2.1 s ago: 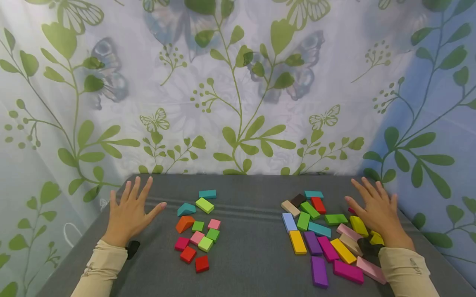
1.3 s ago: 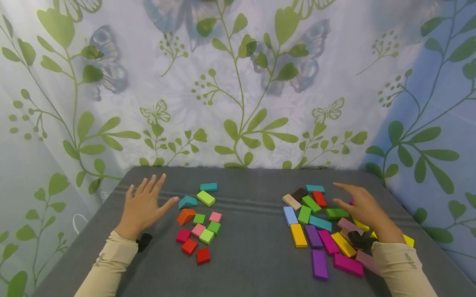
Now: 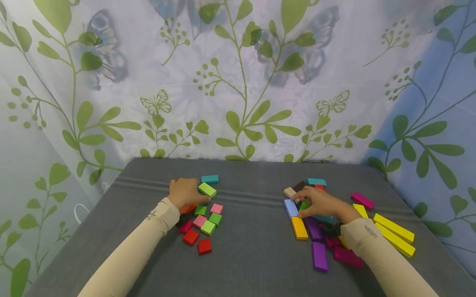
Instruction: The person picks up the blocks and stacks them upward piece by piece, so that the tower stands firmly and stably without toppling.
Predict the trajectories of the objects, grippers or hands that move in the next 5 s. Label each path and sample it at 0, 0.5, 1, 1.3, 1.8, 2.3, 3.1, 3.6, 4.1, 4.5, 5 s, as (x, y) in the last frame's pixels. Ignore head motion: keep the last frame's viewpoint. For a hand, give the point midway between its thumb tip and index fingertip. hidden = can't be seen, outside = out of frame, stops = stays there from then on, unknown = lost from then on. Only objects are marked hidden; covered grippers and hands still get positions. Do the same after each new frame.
lime green block: (207, 190) (209, 189) (219, 193) (229, 209) (238, 230) (237, 231) (238, 229) stops
light blue block: (291, 208) (288, 207) (281, 207) (275, 212) (264, 223) (254, 232) stops
left hand: (206, 197) (209, 196) (219, 198) (231, 209) (240, 232) (239, 233) (239, 233) (239, 232) (236, 204) (221, 183) (216, 180)
right hand: (297, 210) (293, 207) (285, 209) (280, 213) (268, 225) (260, 232) (257, 234) (257, 233) (282, 224) (300, 221) (303, 227)

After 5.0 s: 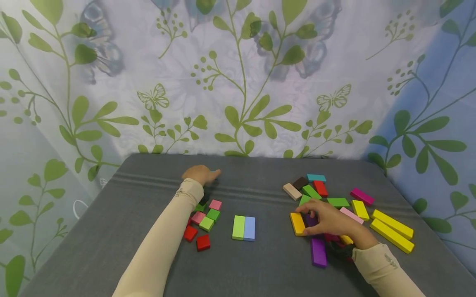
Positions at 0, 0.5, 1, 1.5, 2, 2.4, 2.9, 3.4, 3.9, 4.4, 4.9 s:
teal block: (215, 175) (219, 175) (224, 175) (239, 184) (259, 203) (269, 226) (264, 229) stops
orange-yellow block: (297, 224) (298, 223) (297, 222) (294, 223) (293, 222) (289, 226) (278, 230) (271, 229) stops
purple block: (318, 252) (318, 252) (318, 252) (318, 252) (318, 252) (318, 252) (318, 252) (318, 252) (318, 252) (316, 249) (295, 226)
left hand: (215, 176) (216, 177) (225, 177) (241, 185) (260, 205) (271, 227) (267, 231) (263, 231) (264, 223) (246, 214) (239, 215)
right hand: (302, 224) (304, 225) (302, 224) (299, 226) (298, 226) (294, 229) (283, 234) (275, 233) (285, 230) (317, 245) (303, 231)

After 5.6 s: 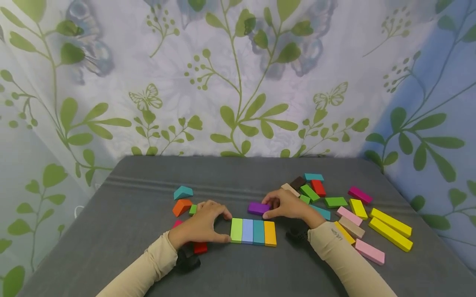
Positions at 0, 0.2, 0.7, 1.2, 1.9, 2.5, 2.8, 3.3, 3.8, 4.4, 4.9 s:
purple block: (258, 209) (258, 210) (247, 214) stops
beige block: (289, 189) (289, 189) (289, 189) (289, 189) (289, 191) (276, 201) (270, 207) (264, 215) stops
dark purple block: (310, 222) (310, 222) (310, 222) (310, 222) (310, 222) (310, 222) (310, 222) (310, 222) (310, 222) (311, 224) (298, 238)
right hand: (267, 212) (268, 212) (256, 214) (254, 215) (298, 193) (284, 204) (278, 209) (271, 217) (282, 210) (311, 219) (308, 241)

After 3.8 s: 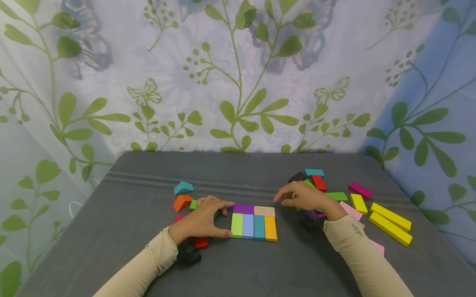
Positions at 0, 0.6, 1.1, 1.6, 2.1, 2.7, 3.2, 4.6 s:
dark purple block: (310, 215) (312, 220) (299, 234) (278, 255) (254, 249) (240, 244) stops
green block: (301, 201) (301, 201) (301, 201) (301, 201) (301, 201) (301, 201) (301, 201) (291, 206)
right hand: (283, 206) (312, 215) (308, 237) (290, 254) (267, 255) (254, 249) (254, 246) (299, 202)

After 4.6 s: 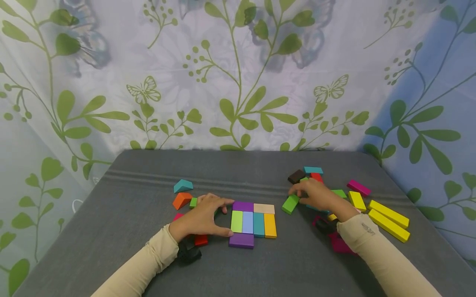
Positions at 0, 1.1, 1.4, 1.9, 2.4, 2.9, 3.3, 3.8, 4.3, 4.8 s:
green block: (291, 204) (272, 247) (268, 243) stops
teal block: (317, 204) (317, 204) (317, 204) (317, 204) (316, 204) (296, 208) (288, 208) (263, 215) (247, 219) (244, 219)
right hand: (298, 200) (284, 250) (281, 249) (284, 241) (320, 205) (300, 208) (293, 211) (269, 217) (252, 221) (250, 222)

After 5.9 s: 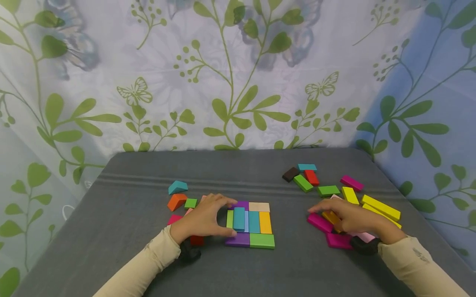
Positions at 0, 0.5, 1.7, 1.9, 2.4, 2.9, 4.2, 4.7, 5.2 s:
magenta block: (321, 223) (319, 223) (291, 215) (283, 216) (266, 220) (261, 221) stops
right hand: (326, 221) (322, 225) (295, 217) (287, 217) (271, 220) (265, 222) (364, 203) (391, 217) (391, 222)

